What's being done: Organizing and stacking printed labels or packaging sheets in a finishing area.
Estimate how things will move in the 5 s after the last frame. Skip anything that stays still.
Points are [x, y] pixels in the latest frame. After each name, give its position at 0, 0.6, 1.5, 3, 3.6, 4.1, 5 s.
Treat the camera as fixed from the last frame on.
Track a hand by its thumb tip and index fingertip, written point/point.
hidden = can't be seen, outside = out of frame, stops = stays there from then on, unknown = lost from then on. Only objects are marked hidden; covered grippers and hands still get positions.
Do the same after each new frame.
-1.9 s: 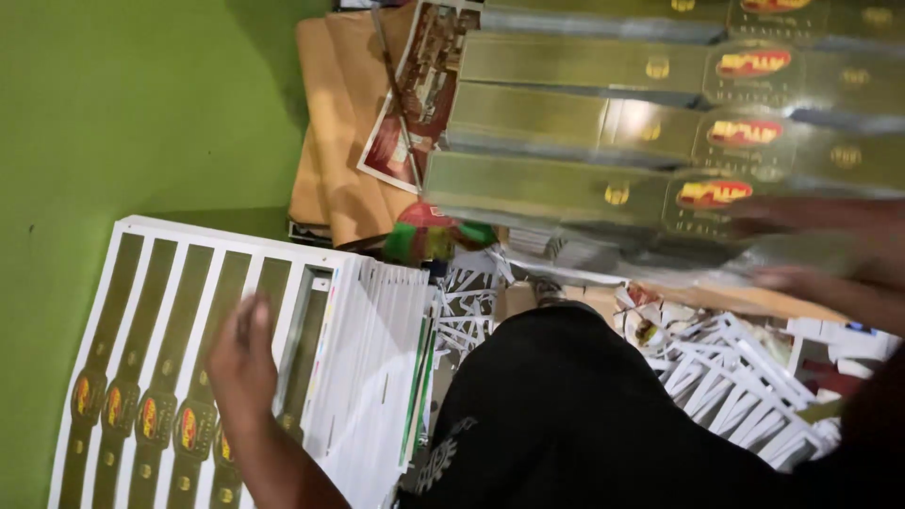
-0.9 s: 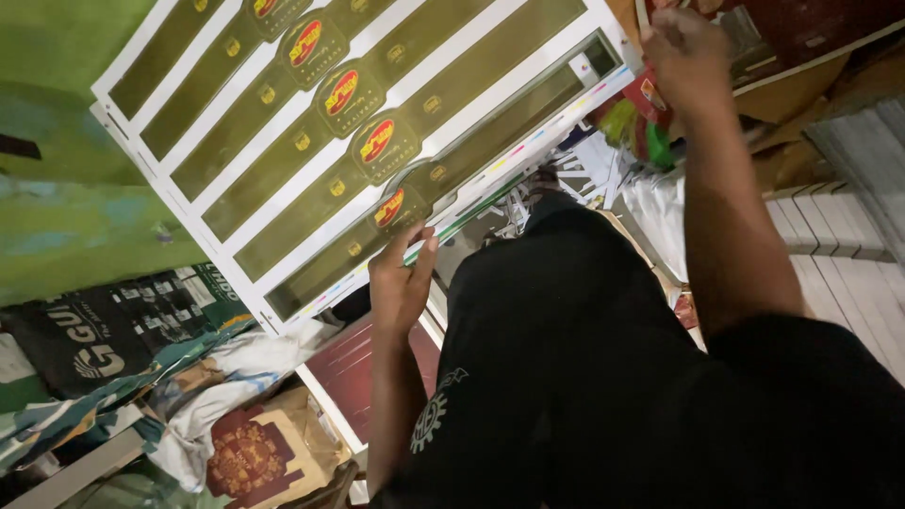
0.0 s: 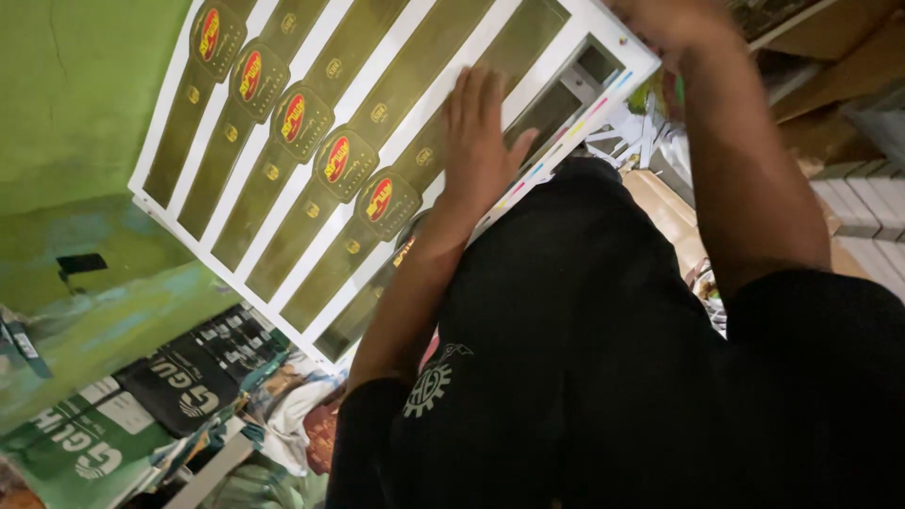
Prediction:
bundle of olive-green label strips: [383, 201] [383, 201] [383, 201] [383, 201] [383, 201] [383, 201] [415, 167]
left hand: [531, 130]/[498, 72] [515, 79]/[508, 22] [520, 107]/[509, 23] [495, 121]/[446, 67] [449, 69]/[434, 36] [454, 69]/[431, 22] [455, 69]/[425, 9]
right hand: [605, 1]/[605, 18] [608, 43]/[581, 35] [531, 95]/[527, 46] [508, 94]/[505, 61] [494, 87]/[479, 67] [494, 81]/[474, 63] [495, 97]/[473, 70]

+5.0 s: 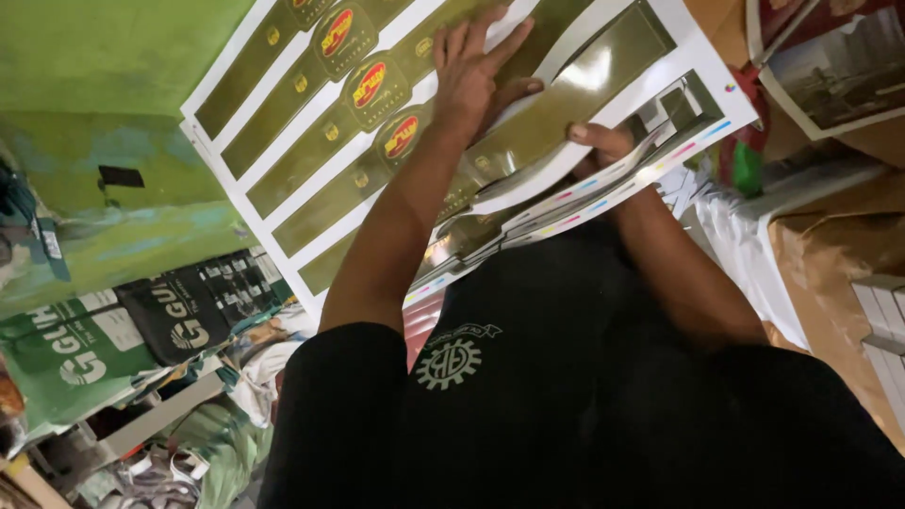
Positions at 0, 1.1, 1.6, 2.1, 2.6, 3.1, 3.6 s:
bundle of olive-green label strips: [474, 173] [471, 191] [458, 192] [468, 188] [449, 194] [455, 189] [438, 209]
left hand: [541, 89]/[531, 24] [610, 72]/[566, 91] [613, 49]/[569, 52] [612, 33]/[564, 76] [588, 46]/[548, 98] [580, 46]/[538, 99] [557, 43]/[558, 73]
right hand: [575, 128]/[559, 95] [569, 141]/[562, 103] [771, 151]/[763, 138] outside/[695, 31] outside/[688, 56] [672, 17]/[676, 54] [672, 1]/[666, 51]

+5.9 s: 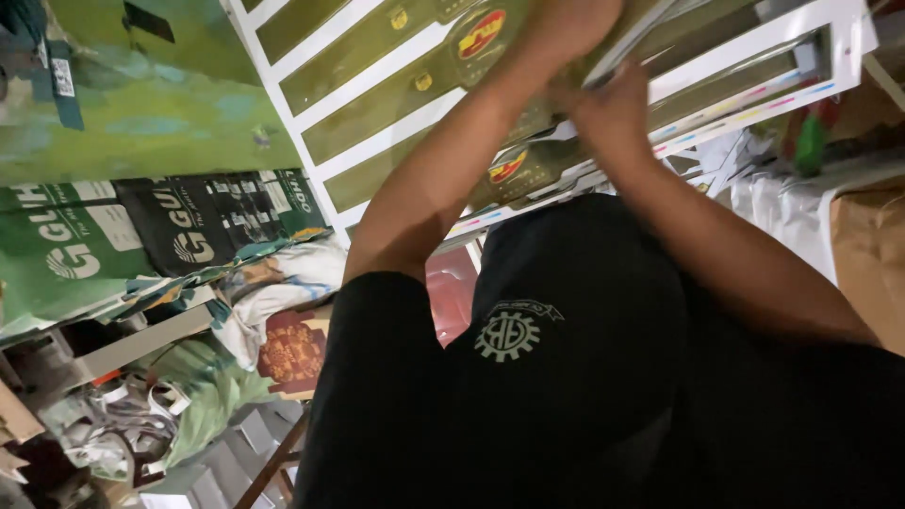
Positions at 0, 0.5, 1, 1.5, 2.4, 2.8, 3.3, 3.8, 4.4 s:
bundle of olive-green label strips: [544, 106] [519, 108] [503, 109] [511, 118] [490, 109] [537, 100] [515, 112] [482, 127] [472, 114]
left hand: outside/[594, 4] [572, 37]/[554, 15] [568, 30]/[551, 11] [575, 36]/[555, 52] [536, 56]/[531, 32] [566, 101]/[530, 35] [535, 77]/[524, 41] [495, 58]/[509, 41] [503, 38]/[494, 37]
right hand: [548, 85]/[570, 61] [586, 78]/[606, 56] [567, 89]/[583, 39] [572, 112]/[589, 58] [552, 94]/[581, 48] [534, 123]/[550, 47] [526, 168]/[533, 114] [508, 156]/[513, 148] [470, 170]/[498, 139]

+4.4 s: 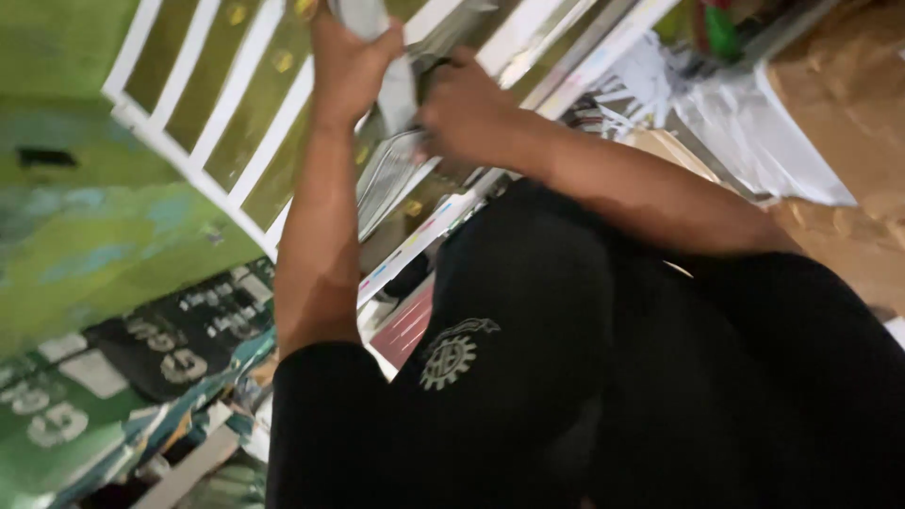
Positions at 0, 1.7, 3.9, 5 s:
bundle of olive-green label strips: [400, 113] [432, 129] [419, 84] [389, 130]
left hand: [400, 32]/[392, 35] [389, 65]/[388, 46] [428, 71]/[406, 53] [357, 115]/[376, 77]
right hand: [419, 167]/[435, 128] [456, 159]/[440, 104] [403, 170]/[409, 160] [417, 176]/[357, 102]

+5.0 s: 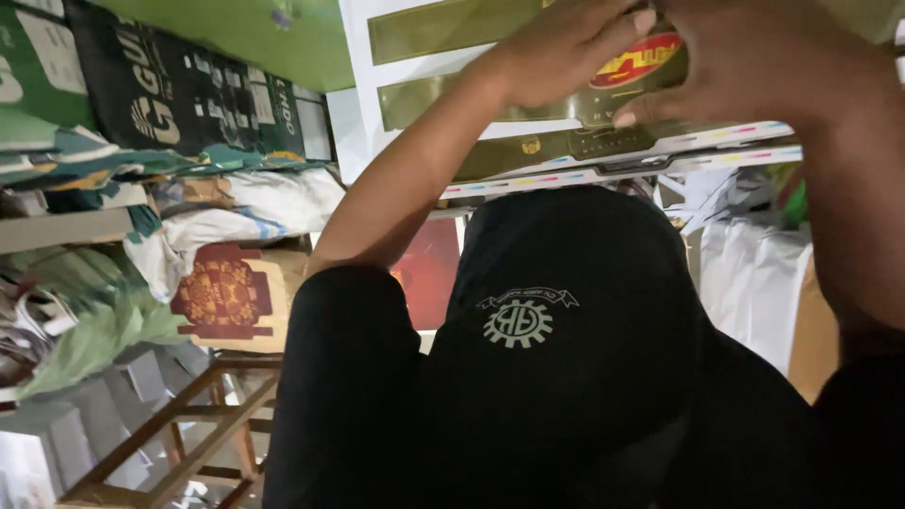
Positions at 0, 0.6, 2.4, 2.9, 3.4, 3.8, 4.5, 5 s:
bundle of olive-green label strips: [636, 64] [655, 59] [615, 79] [597, 78] [629, 70] [610, 43] outside outside
left hand: [639, 23]/[652, 4] [465, 50]/[447, 28] unknown
right hand: [626, 125]/[638, 12] [579, 71]/[621, 54] [500, 140]/[550, 91] [515, 163]/[558, 107] [570, 154]/[614, 100] [580, 111]/[595, 40] [733, 4]/outside outside

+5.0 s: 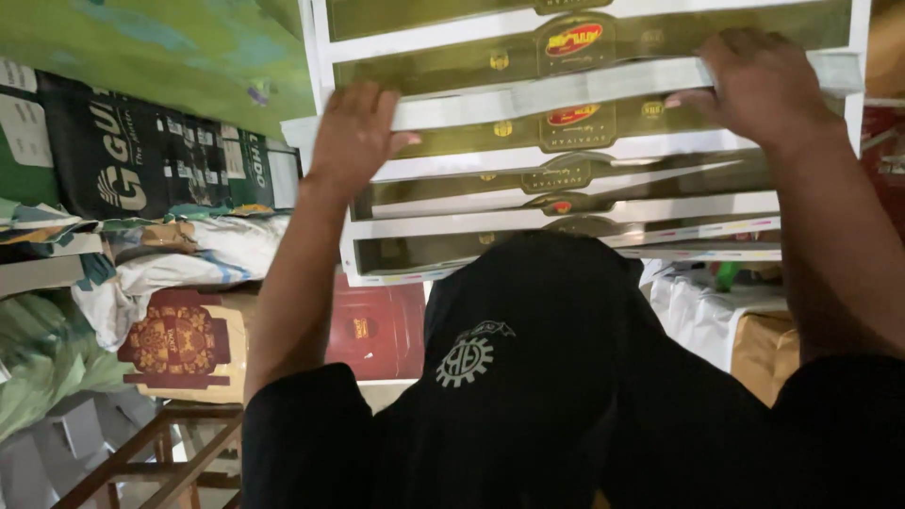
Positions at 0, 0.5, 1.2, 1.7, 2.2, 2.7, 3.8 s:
bundle of olive-green label strips: [573, 99] [564, 97] [573, 101] [554, 94] [563, 78] [572, 94] [573, 93]
left hand: [414, 142]/[386, 101] [328, 150]/[300, 123] [331, 153]/[284, 108] [341, 145]/[294, 104] [340, 138]/[292, 99] [337, 156]/[286, 114] [333, 160]/[307, 134]
right hand: [672, 107]/[719, 68] [749, 99]/[799, 49] [775, 99]/[824, 48] unknown

